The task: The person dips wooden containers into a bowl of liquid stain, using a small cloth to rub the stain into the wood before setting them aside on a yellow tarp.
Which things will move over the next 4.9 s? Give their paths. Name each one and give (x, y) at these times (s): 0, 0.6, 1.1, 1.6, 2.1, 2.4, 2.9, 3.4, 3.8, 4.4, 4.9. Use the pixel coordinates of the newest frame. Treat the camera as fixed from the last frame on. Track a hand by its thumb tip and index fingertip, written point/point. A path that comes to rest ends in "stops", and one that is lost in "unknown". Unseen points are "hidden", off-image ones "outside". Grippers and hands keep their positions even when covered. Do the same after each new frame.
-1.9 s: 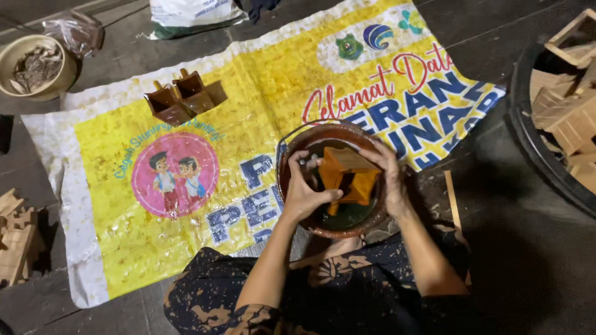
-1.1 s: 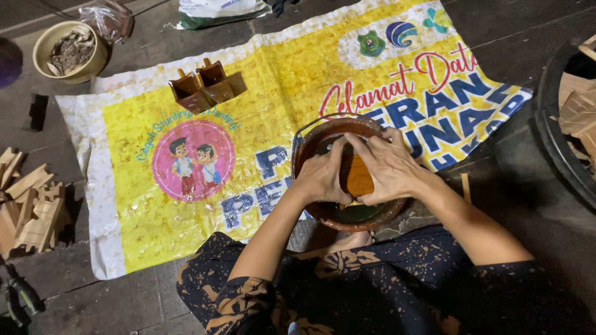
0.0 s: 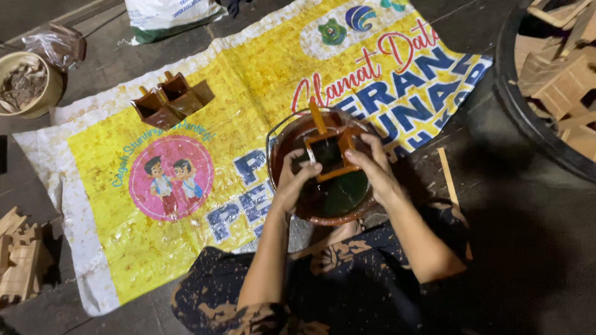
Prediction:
wooden container with handle: (332, 154) (337, 173) (337, 167) (333, 171) (354, 165) (353, 161) (354, 152) (300, 171) (289, 179) (277, 193) (274, 190)
brown stain bucket with wire handle: (327, 168) (327, 168) (327, 168) (327, 168) (327, 167) (329, 168) (326, 171) (283, 190) (281, 193) (267, 194) (267, 194)
left hand: (323, 168)/(304, 153) (333, 201)/(293, 152) (328, 184)/(303, 153) (328, 197)/(292, 157) (280, 174)/(266, 175) (276, 169)/(277, 171) (270, 183)/(267, 181) (226, 211)/(225, 209) (221, 218)/(233, 216) (249, 215)/(222, 188) (263, 207)/(239, 184)
right hand: (346, 146)/(362, 128) (351, 184)/(352, 144) (350, 163)/(361, 147) (351, 172)/(352, 140) (368, 164)/(379, 135) (365, 159)/(377, 134) (371, 154)/(380, 131) (317, 170)/(323, 143) (301, 175)/(312, 148) (294, 189)/(303, 161) (290, 188)/(292, 161)

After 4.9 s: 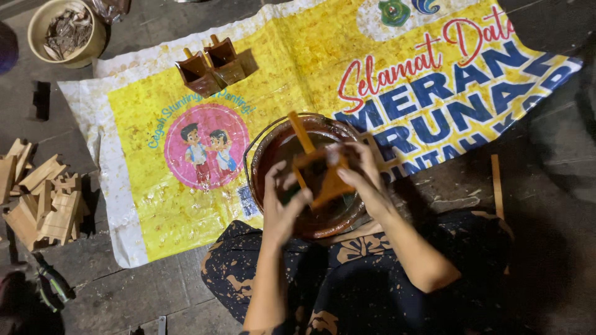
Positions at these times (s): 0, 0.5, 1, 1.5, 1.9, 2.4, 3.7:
wooden container with handle: (323, 176) (320, 175) (332, 177) (214, 133) (163, 108) (167, 87) (168, 81)
left hand: (313, 192)/(285, 164) (311, 190)/(288, 169) (318, 199)/(290, 154) (213, 144)/(211, 129) (150, 121)/(155, 122) (154, 95)/(164, 100) (157, 88)/(162, 89)
right hand: (342, 176)/(344, 148) (340, 191)/(341, 164) (351, 185)/(361, 147) (348, 170)/(365, 143) (347, 171)/(370, 143) (358, 179)/(371, 151) (355, 182)/(380, 152)

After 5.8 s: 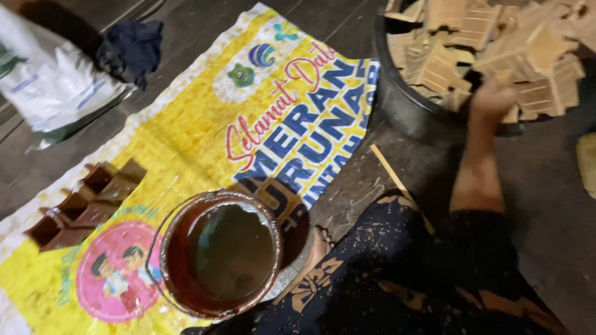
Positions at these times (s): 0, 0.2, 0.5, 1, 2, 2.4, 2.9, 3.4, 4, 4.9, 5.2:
wooden container with handle: (526, 51) (491, 51) (309, 163) (225, 250) (224, 255) (216, 252) (202, 249) (204, 248) (221, 249) (213, 250) (210, 254)
right hand: (498, 79)/(495, 93) (470, 98)/(475, 109) (336, 192)/(332, 186) (249, 254)/(244, 244) (231, 255)/(235, 248) (237, 251)/(236, 243) (243, 255)/(240, 248) (243, 266)/(242, 256) (268, 241)/(267, 222) (216, 244)/(207, 220) (212, 248)/(200, 222)

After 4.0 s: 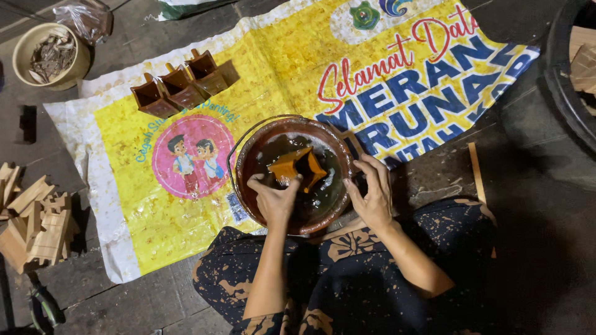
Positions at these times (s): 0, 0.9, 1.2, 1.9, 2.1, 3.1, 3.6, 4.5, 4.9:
left hand: (299, 179)/(264, 178) (292, 176)/(256, 170) (292, 179)/(257, 169) (293, 188)/(262, 173) (300, 203)/(262, 175) (295, 189)/(262, 166) (297, 191)/(263, 164) (302, 199)/(259, 169) (297, 180)/(259, 161)
right hand: (346, 180)/(355, 162) (310, 159)/(306, 135) (310, 158)/(303, 133) (311, 165)/(311, 138) (323, 183)/(327, 140) (313, 166)/(317, 135) (315, 167)/(319, 133) (322, 174)/(325, 137) (317, 156)/(313, 131)

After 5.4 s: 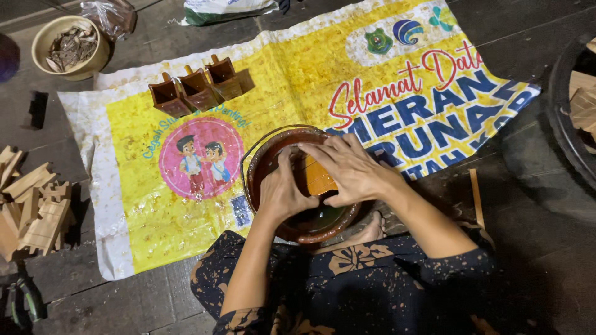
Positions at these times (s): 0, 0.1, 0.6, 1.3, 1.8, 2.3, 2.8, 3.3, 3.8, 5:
left hand: (314, 197)/(292, 151) (312, 198)/(292, 151) (289, 180)/(248, 152) (307, 192)/(277, 160) (310, 186)/(285, 167) (309, 180)/(283, 167) (310, 187)/(285, 167) (314, 199)/(284, 161) (314, 192)/(285, 162) (310, 200)/(282, 164)
right hand: (329, 203)/(299, 145) (328, 200)/(293, 144) (322, 186)/(336, 142) (333, 174)/(347, 147) (333, 171)/(341, 153) (327, 169)/(344, 154) (333, 173)/(343, 152) (337, 183)/(351, 145) (338, 178)/(346, 145) (344, 185)/(355, 144)

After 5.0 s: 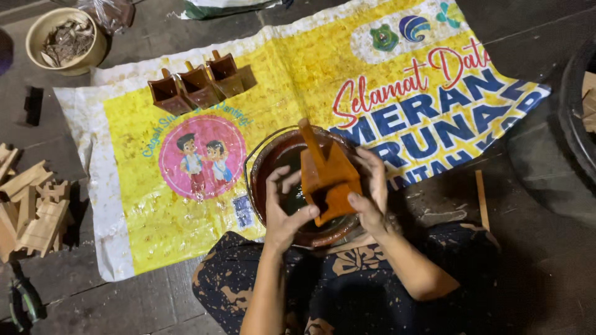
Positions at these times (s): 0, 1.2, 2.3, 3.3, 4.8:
wooden container with handle: (330, 181) (282, 73) (251, 57) (248, 60) (273, 69)
brown stain bucket with wire handle: (308, 189) (309, 185) (305, 181) (302, 177) hidden
left hand: (315, 207)/(286, 169) (258, 189)/(223, 183) (258, 197)/(236, 194) (256, 192)/(233, 189) unknown
right hand: (351, 193)/(362, 150) (298, 72)/(302, 73) (260, 56)/(271, 62) (257, 59)/(269, 65) (591, 156)/outside

